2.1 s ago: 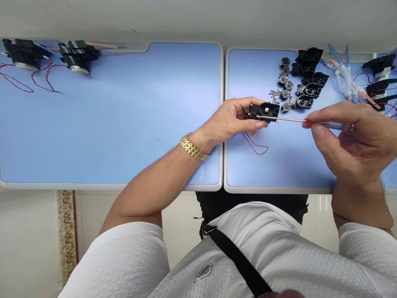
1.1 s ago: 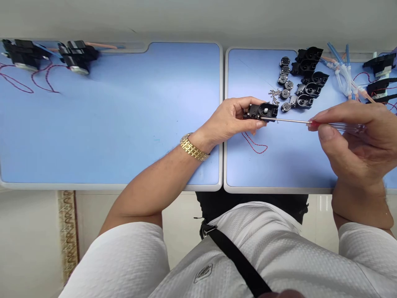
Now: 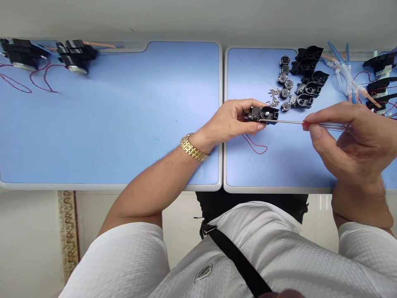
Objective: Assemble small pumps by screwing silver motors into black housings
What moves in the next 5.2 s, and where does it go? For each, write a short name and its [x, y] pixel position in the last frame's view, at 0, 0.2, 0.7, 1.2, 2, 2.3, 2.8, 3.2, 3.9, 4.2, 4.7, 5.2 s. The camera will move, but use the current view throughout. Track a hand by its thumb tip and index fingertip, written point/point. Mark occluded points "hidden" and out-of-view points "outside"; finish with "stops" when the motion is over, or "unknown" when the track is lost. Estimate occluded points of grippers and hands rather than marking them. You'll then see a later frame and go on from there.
black pump housing with motor and red wires: [262, 115] [262, 115] [263, 118] [263, 122] stops
left hand: [271, 130]/[269, 114] [270, 130]/[270, 114] [269, 134]/[271, 116] [266, 135]/[272, 120] [262, 136]/[273, 124] stops
right hand: [309, 128]/[296, 121] [309, 130]/[295, 124] [311, 131]/[293, 134] [309, 130]/[300, 136] [303, 129]/[305, 133] [308, 129]/[301, 126] [299, 132]/[309, 131] [305, 128]/[298, 132] [301, 132]/[298, 135] [301, 131]/[306, 131] [302, 127]/[303, 133] [305, 131]/[291, 123]

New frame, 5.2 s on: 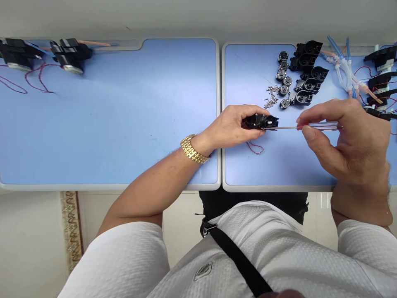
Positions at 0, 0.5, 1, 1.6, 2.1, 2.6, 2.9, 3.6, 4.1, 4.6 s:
right hand: [303, 129]/[289, 121] [285, 132]/[284, 121] [298, 130]/[297, 135] [297, 132]/[293, 131] [295, 129]/[299, 127] [289, 134]/[299, 134] [297, 130]/[293, 123] [270, 129]/[282, 119] [291, 132]/[303, 129] [292, 130]/[302, 134]

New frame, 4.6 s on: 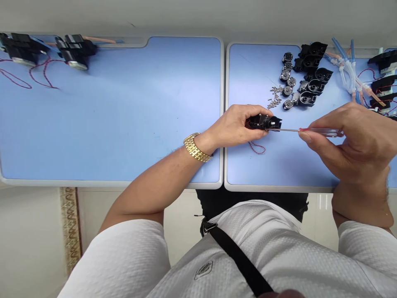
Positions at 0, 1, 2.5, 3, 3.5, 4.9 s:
black pump housing with motor and red wires: [264, 123] [263, 122] [264, 119] [264, 117] [264, 120] [263, 135]
screwdriver with clear and red handle: [303, 130] [305, 127] hidden hidden hidden [328, 100]
left hand: [263, 134]/[274, 122] [265, 136]/[274, 123] [275, 134]/[271, 123] [274, 134]/[270, 118] [276, 140]/[274, 118] [267, 148]/[275, 135]
right hand: [296, 130]/[305, 134] [306, 130]/[301, 121] unknown

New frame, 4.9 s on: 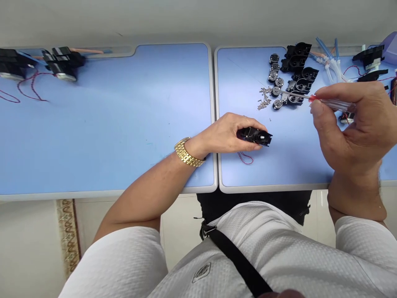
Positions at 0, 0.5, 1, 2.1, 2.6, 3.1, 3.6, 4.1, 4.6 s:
black pump housing with motor and red wires: [255, 136] [256, 137] [256, 136] [255, 126] [256, 127] [255, 130] [256, 130] [256, 131] [253, 121]
screwdriver with clear and red handle: [312, 99] [301, 98] [288, 101] [293, 107] [293, 114] [302, 113] [301, 114] [301, 110] [322, 117]
left hand: [260, 148]/[267, 135] [259, 148]/[268, 136] [260, 147]/[267, 136] [261, 139]/[268, 124] [260, 139]/[268, 123] [259, 140]/[271, 126] [258, 140]/[270, 127] [258, 140]/[270, 127] [262, 136]/[264, 118]
right hand: [312, 104]/[314, 98] [305, 102]/[301, 99] [292, 105]/[282, 99] [302, 109]/[288, 107] [301, 115]/[286, 115] [309, 113]/[302, 113] [305, 113]/[301, 112] [305, 107]/[302, 106] [327, 115]/[315, 114]

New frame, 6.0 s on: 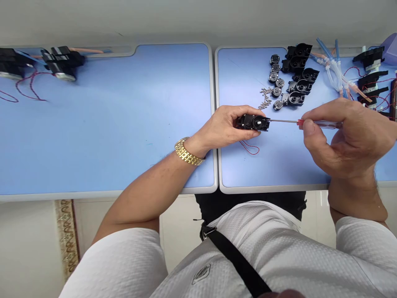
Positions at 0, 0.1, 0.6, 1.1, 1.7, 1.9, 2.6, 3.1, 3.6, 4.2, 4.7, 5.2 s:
right hand: [308, 121]/[298, 129] [308, 121]/[299, 128] [305, 125]/[302, 130] [299, 119]/[299, 122] [300, 125]/[298, 129] [297, 122]/[302, 123] [291, 124]/[302, 124] [290, 128]/[299, 131] [295, 123]/[293, 127] [272, 122]/[277, 103] [300, 126]/[304, 124] [289, 124]/[302, 126]

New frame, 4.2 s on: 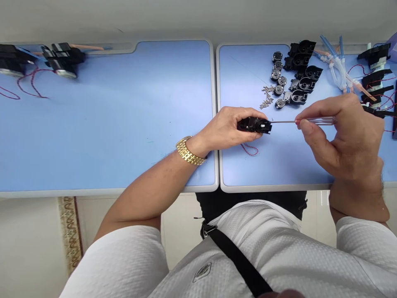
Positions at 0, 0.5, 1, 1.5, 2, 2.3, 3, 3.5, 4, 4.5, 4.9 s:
right hand: [274, 121]/[280, 101] [304, 125]/[307, 122] [291, 123]/[304, 124] [301, 123]/[294, 125] [297, 123]/[301, 119] [299, 123]/[296, 121] [296, 120]/[299, 121] [300, 122]/[293, 112] [298, 120]/[308, 118] [298, 115]/[304, 118] [298, 119]/[294, 113]

